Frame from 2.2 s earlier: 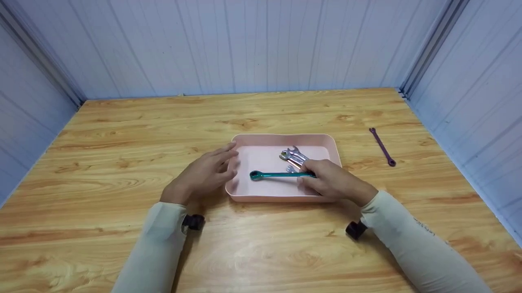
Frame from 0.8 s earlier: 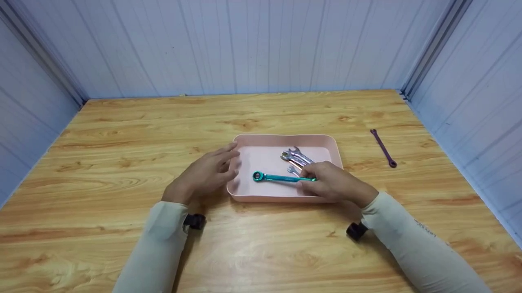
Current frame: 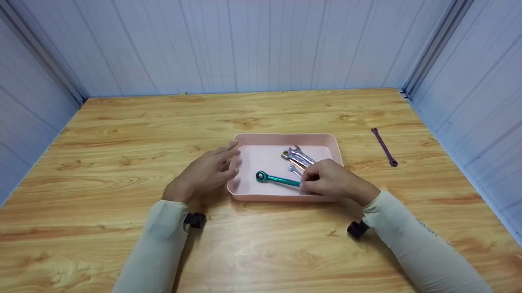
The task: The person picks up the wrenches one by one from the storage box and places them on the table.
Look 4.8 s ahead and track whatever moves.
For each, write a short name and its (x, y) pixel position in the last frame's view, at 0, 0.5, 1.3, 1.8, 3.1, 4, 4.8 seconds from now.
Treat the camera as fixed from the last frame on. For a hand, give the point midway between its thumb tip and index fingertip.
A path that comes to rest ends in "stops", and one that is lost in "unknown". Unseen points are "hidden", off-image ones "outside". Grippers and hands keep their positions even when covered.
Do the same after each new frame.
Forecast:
teal ratcheting wrench: (290, 182) (290, 183) (294, 176) (297, 170) (305, 160) (310, 154) (314, 149)
right hand: (299, 187) (298, 189) (301, 182) (301, 176) (306, 166) (311, 161) (316, 156)

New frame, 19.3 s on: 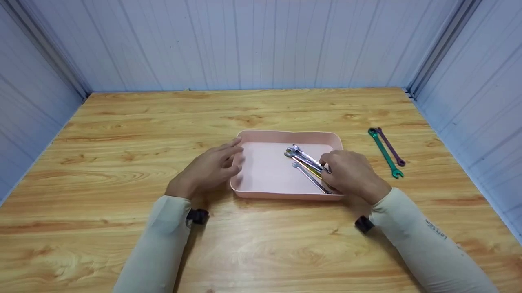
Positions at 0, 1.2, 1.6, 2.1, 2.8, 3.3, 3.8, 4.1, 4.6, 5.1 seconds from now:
silver double open-end wrench: (316, 163) (316, 162) (318, 162) (319, 163) (320, 164) (321, 167) (323, 169) (323, 169) (327, 162) (328, 161)

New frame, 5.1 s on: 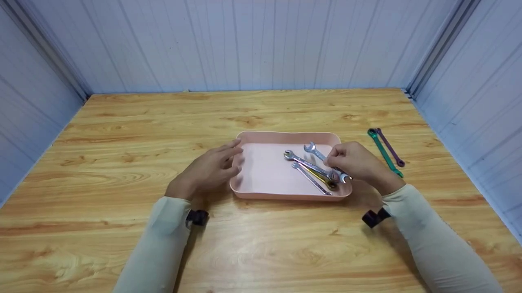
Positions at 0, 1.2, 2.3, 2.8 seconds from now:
silver double open-end wrench: (328, 162) (333, 148) (348, 141) (359, 134)
right hand: (324, 161) (326, 143) (341, 138) (355, 131)

